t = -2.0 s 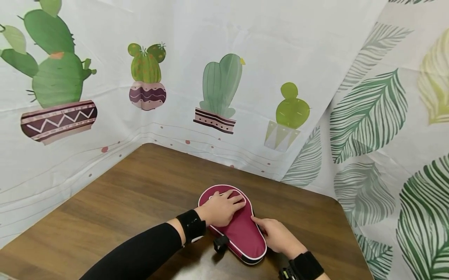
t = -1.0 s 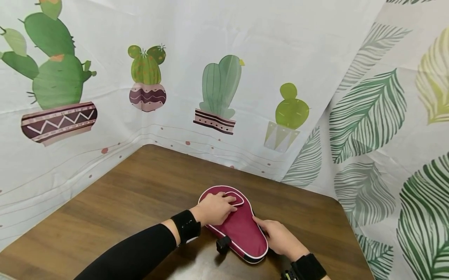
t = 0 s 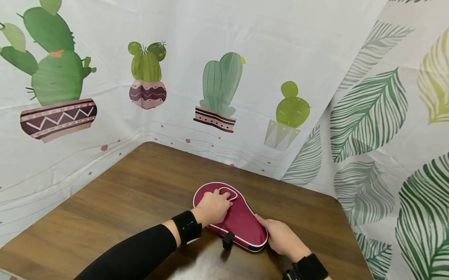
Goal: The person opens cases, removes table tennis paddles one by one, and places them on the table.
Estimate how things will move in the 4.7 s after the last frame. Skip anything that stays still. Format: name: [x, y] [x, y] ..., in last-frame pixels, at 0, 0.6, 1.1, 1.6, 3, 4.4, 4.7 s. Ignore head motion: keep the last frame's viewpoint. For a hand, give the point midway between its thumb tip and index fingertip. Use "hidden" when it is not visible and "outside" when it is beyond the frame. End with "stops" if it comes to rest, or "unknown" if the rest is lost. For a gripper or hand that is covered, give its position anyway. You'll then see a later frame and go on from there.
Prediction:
left hand: [225, 208] [224, 215] [214, 219] [217, 221] [211, 222] [217, 225] [218, 224]
right hand: [256, 223] [257, 220] [264, 227] [266, 229] [268, 230] [266, 214] [253, 206]

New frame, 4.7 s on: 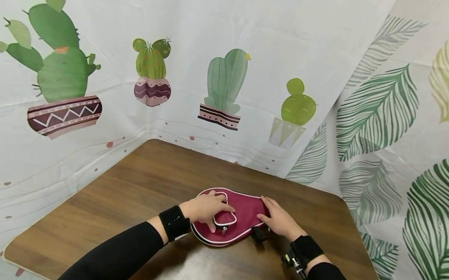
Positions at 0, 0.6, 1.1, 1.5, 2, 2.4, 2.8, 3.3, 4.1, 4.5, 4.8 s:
maroon paddle case with white piping: [230, 216] [232, 214] [233, 213] [236, 213] [236, 213] [237, 213] [240, 213] [239, 213] [242, 212] stops
left hand: [222, 222] [220, 215] [226, 220] [225, 216] [227, 208] [234, 216] [238, 221] [240, 221] [236, 219] [242, 229] [247, 231]
right hand: [257, 204] [260, 215] [259, 209] [259, 217] [258, 224] [255, 228] [254, 229] [252, 215] [250, 218] [255, 221] [251, 222]

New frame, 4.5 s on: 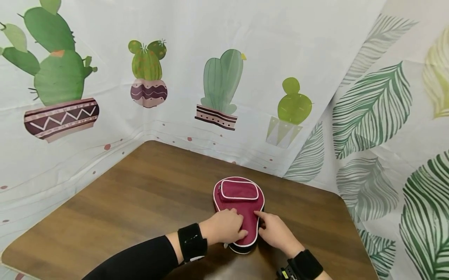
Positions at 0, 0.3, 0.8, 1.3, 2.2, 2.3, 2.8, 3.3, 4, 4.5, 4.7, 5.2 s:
maroon paddle case with white piping: [239, 210] [239, 209] [239, 206] [239, 207] [236, 203] [234, 203] [222, 205] [219, 204] stops
left hand: [239, 228] [244, 230] [236, 230] [238, 221] [228, 204] [227, 201] [209, 171] [194, 171] [200, 193] stops
right hand: [253, 220] [249, 221] [246, 220] [250, 215] [252, 217] [253, 217] [252, 217] [252, 217] [251, 218] [246, 214] [242, 211] [237, 209]

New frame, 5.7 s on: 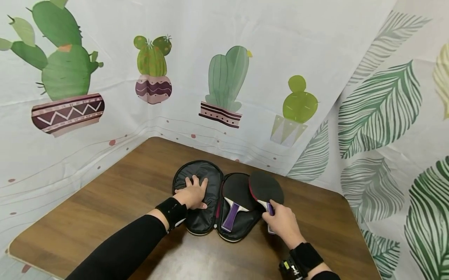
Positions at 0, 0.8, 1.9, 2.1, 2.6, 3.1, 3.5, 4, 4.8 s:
black paddle with purple handle: [267, 197] [324, 209] [337, 220] [339, 224] stops
black paddle with purple handle: [237, 198] [237, 198] [237, 198] [237, 198] [239, 201] [243, 200] [246, 199] [262, 181] [299, 198]
right hand: [265, 206] [321, 217] [311, 214] [281, 203] [227, 201] [237, 203] [240, 204] [258, 190] [294, 203]

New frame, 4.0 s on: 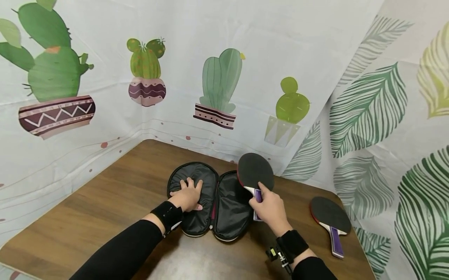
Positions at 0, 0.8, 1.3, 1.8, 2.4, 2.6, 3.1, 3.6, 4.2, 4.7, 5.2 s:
maroon paddle case with white piping: [215, 202] [216, 202] [216, 202] [216, 202] [216, 203] [215, 203] [215, 204] [216, 203] [229, 203] [236, 204] [237, 207]
black paddle with purple handle: [256, 180] [293, 197] [291, 201] stops
right hand: [253, 190] [288, 203] [287, 208] [286, 210] [248, 208] [242, 218] [242, 220] [242, 219] [242, 217] [244, 220] [246, 222]

